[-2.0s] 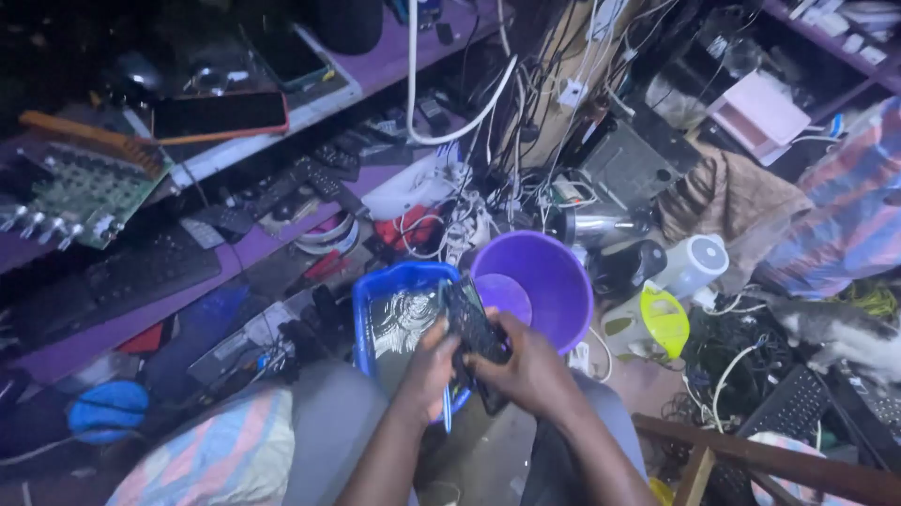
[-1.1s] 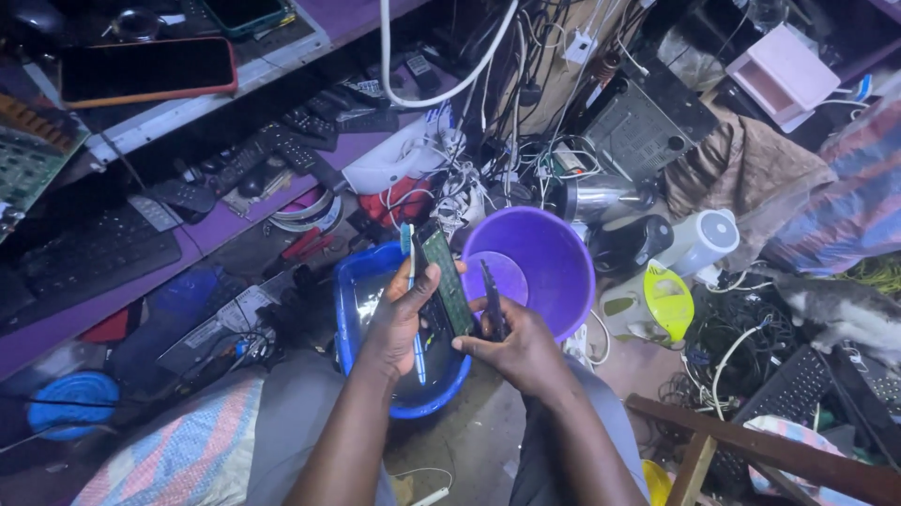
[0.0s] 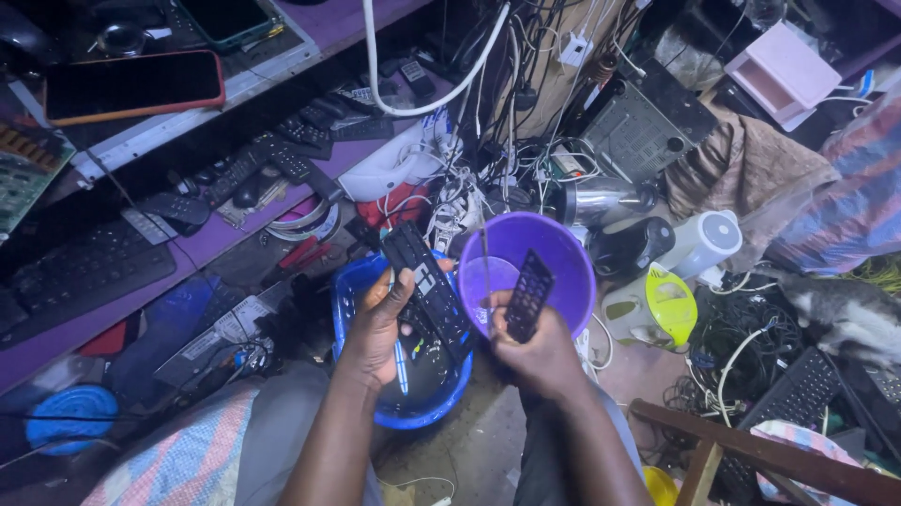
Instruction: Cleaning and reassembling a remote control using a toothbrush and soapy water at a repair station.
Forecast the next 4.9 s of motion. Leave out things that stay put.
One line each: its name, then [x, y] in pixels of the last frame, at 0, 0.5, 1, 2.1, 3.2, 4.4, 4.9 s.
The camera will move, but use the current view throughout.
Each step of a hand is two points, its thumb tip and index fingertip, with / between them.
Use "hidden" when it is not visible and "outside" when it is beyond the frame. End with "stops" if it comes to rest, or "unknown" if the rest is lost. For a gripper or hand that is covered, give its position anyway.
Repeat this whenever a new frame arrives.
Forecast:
blue and white toothbrush: [397, 335] [388, 330] [398, 328] [407, 309] [404, 310] [402, 299] [401, 294]
black remote back casing: [427, 291] [421, 286] [425, 327] [430, 314] [421, 316] [432, 313] [436, 304]
green remote circuit board: [486, 267] [520, 271] [451, 297] [449, 310] [443, 303] [436, 298] [435, 291]
dark grey remote front cover: [524, 309] [551, 312] [506, 327] [496, 334] [495, 320] [481, 315] [486, 327]
left hand: [414, 267]/[431, 258] [393, 260]/[428, 250] [414, 260]/[442, 278] [456, 292]/[446, 271] [430, 245]/[439, 258] [448, 272]/[442, 269] [438, 273]/[431, 255]
right hand: [493, 345]/[489, 309] [523, 332]/[519, 296] [488, 365]/[474, 330] [466, 322]/[464, 328] [460, 316]/[460, 322] [450, 321]/[459, 325] [447, 333]/[465, 338]

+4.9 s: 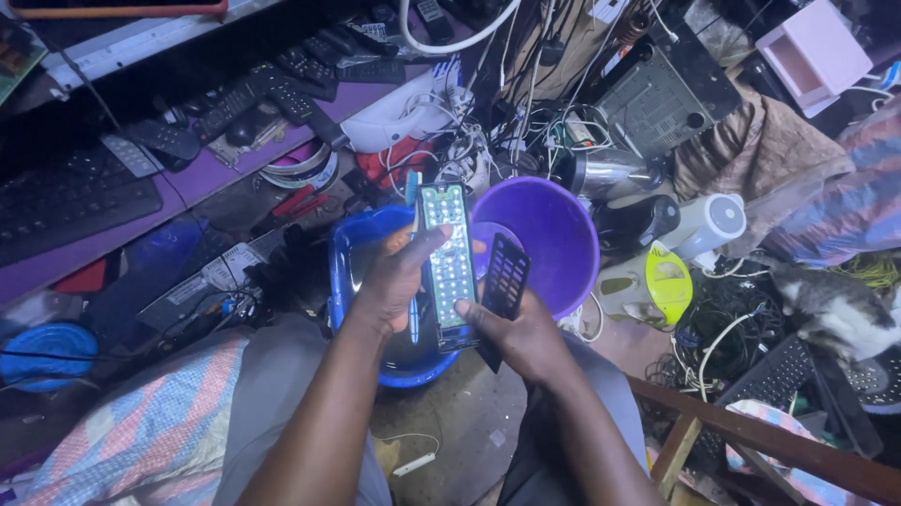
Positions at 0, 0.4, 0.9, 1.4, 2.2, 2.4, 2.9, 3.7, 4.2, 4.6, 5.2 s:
blue and white toothbrush: [412, 257] [408, 257] [413, 261] [405, 259] [390, 255] [394, 259] [395, 259] [403, 261] [424, 249] [429, 249] [438, 236]
black remote back casing: [449, 270] [448, 267] [456, 269] [491, 261] [497, 263] [495, 260] [488, 259] [478, 260] [461, 272] stops
green remote circuit board: [449, 256] [447, 252] [455, 257] [493, 248] [498, 248] [494, 247] [487, 246] [477, 247] [456, 216] [461, 211] hidden
dark grey remote front cover: [500, 298] [502, 295] [543, 295] [533, 284] [537, 277] [535, 277] [531, 279] [521, 280] [507, 284] [509, 283] [533, 288]
black rubber keypad: hidden hidden hidden hidden [435, 250] [436, 259] [437, 269] [445, 260] [461, 265] stops
left hand: [456, 237]/[446, 218] [484, 248]/[457, 213] [452, 232]/[429, 233] [431, 256]/[436, 247] [418, 264]/[430, 228] [423, 268]/[434, 230] [431, 260]/[435, 227] [442, 264]/[437, 228] [456, 251]/[443, 237] [456, 238]/[445, 238] [451, 231]/[454, 235]
right hand: [459, 302]/[476, 308] [464, 295]/[476, 305] [528, 287]/[506, 271] [501, 276]/[511, 272] [503, 277]/[511, 280] [502, 274]/[508, 272] [493, 275]/[501, 266] [480, 282]/[486, 267] [469, 286]/[473, 271] [469, 287]/[470, 272] [526, 267]/[522, 265]

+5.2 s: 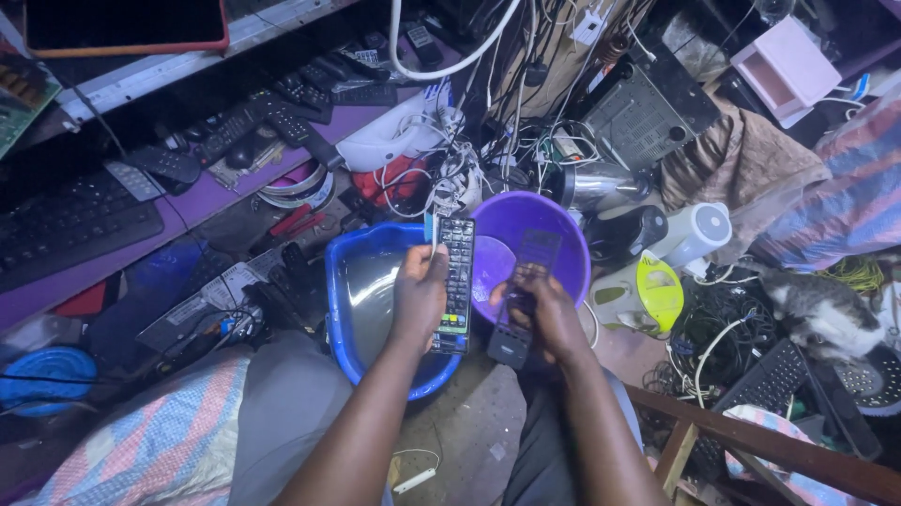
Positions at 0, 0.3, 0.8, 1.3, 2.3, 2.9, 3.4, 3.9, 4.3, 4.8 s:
blue and white toothbrush: [431, 250] [441, 250] [452, 250] [449, 242] [461, 250] [438, 242] [423, 235] [413, 226] stops
black remote back casing: [452, 287] [460, 288] [474, 288] hidden hidden hidden hidden hidden hidden hidden
dark grey remote front cover: [524, 298] [495, 298] [478, 287] [473, 289] [476, 300] [462, 295] [451, 293] [444, 290] stops
black rubber keypad: [453, 274] [462, 278] [476, 278] [473, 281] [477, 291] [464, 286] [451, 283] [443, 281] stops
small black navigation button piece: hidden hidden hidden hidden hidden [510, 299] [509, 294] [503, 288] [496, 290] [468, 305]
left hand: [443, 246]/[446, 249] [454, 256]/[459, 258] [459, 261]/[465, 263] [453, 256]/[458, 263] [478, 259]/[473, 270] [456, 244]/[457, 257] [440, 241]/[458, 253] [413, 230]/[452, 245] [414, 232]/[459, 244] [412, 230]/[461, 239]
right hand: [516, 278]/[513, 276] [481, 286]/[483, 271] [491, 267]/[499, 241] [485, 276]/[500, 241] [497, 263]/[492, 271] [515, 286]/[504, 272] [509, 311]/[505, 281] [503, 303]/[502, 278] [508, 284]/[494, 292] [479, 321]/[481, 290]

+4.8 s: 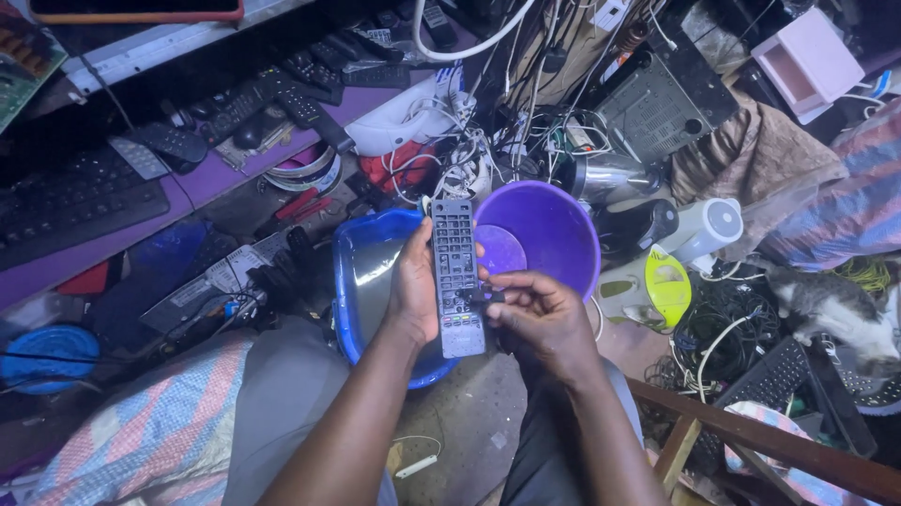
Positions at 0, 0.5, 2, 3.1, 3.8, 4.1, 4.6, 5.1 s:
dark grey remote front cover: [458, 278] [456, 277] [457, 270] [470, 261] [472, 280] [471, 283] [473, 286] [475, 290]
small black navigation button piece: [481, 295] [478, 299] [492, 311] [519, 297] [481, 304] [477, 306] stops
left hand: [427, 218]/[475, 228] [425, 215]/[478, 220] [427, 213]/[464, 225] [431, 205]/[463, 218] [454, 214]/[480, 236] [458, 221]/[482, 242] [462, 221]/[488, 244] [473, 228]/[494, 252]
right hand: [492, 312]/[495, 281] [486, 321]/[491, 286] [455, 330]/[480, 299] [517, 315]/[514, 288] [497, 311]/[497, 294] [487, 309]/[492, 297] [476, 306]/[484, 295] [468, 311]/[480, 300]

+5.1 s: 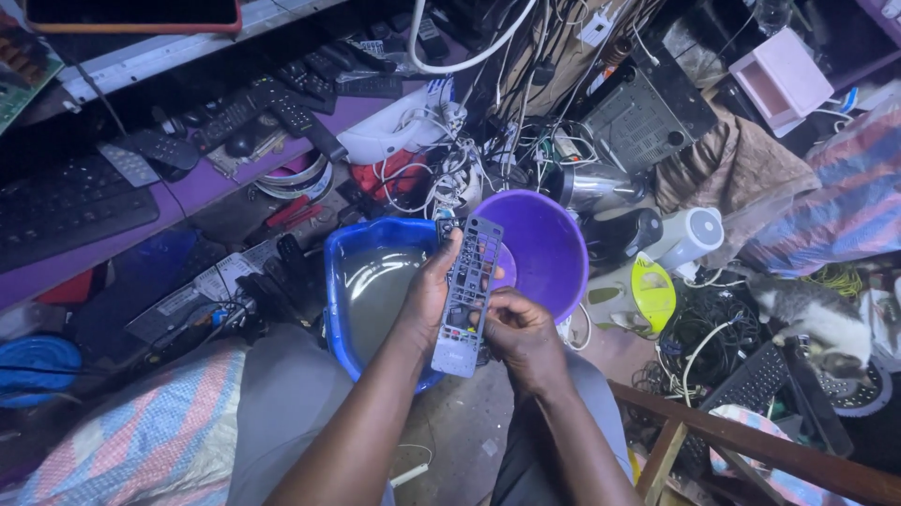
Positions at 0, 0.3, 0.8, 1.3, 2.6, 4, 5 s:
blue and white toothbrush: hidden hidden hidden [418, 206] [427, 207] [417, 266] [411, 280]
dark grey remote front cover: [467, 295] [463, 296] [466, 299] [457, 280] [456, 280] [445, 297] [537, 244]
black rubber keypad: [456, 280] [453, 280] [456, 283] [447, 270] [453, 272] [443, 285] [540, 237]
left hand: [465, 234]/[487, 258] [458, 240]/[479, 264] [461, 234]/[483, 259] [435, 222]/[457, 239] [410, 219]/[465, 238] [410, 220]/[423, 213] [441, 248]/[436, 256]
right hand: [460, 316]/[472, 305] [460, 315]/[461, 304] [462, 318]/[465, 307] [468, 319]/[485, 286] [446, 343]/[474, 289] [460, 316]/[456, 339] [546, 231]/[532, 252]

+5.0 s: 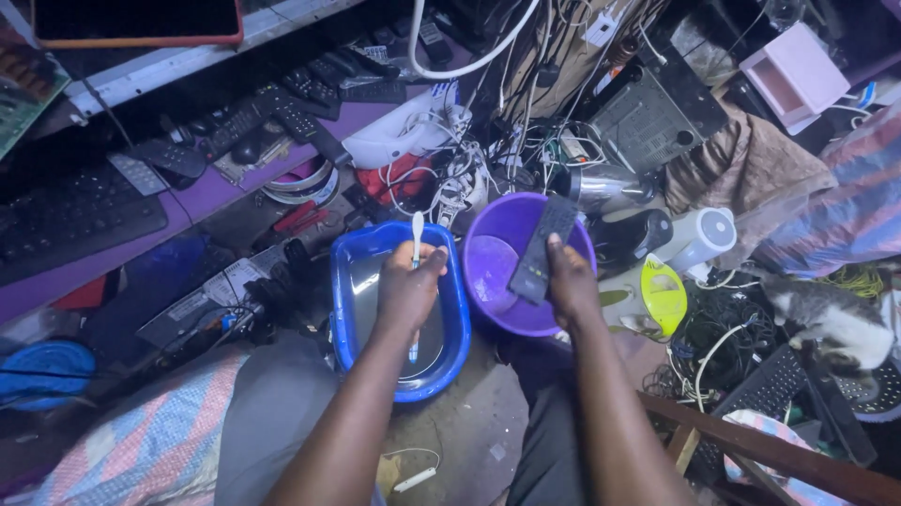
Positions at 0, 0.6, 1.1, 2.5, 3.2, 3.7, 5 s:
blue and white toothbrush: [415, 285] [462, 281] [432, 258] [439, 285] [419, 287] [433, 271] [527, 243]
dark grey remote front cover: [543, 249] [522, 265] [539, 245] hidden hidden hidden hidden
black rubber keypad: [546, 242] [526, 258] hidden hidden hidden hidden hidden
black remote control: [269, 297] [269, 297] [269, 297] [269, 297] [269, 297] [286, 290] [468, 248]
left hand: [446, 253]/[441, 261] [486, 287]/[481, 286] [463, 269]/[454, 265] [413, 262]/[416, 276] [312, 334]/[301, 332] [304, 317]/[293, 304] [463, 270]/[449, 260]
right hand: [552, 236]/[538, 257] [545, 230]/[536, 237] [554, 244]/[559, 241] [443, 283]/[431, 282] [424, 289]/[410, 285] [431, 270]/[422, 274] [508, 229]/[490, 215]

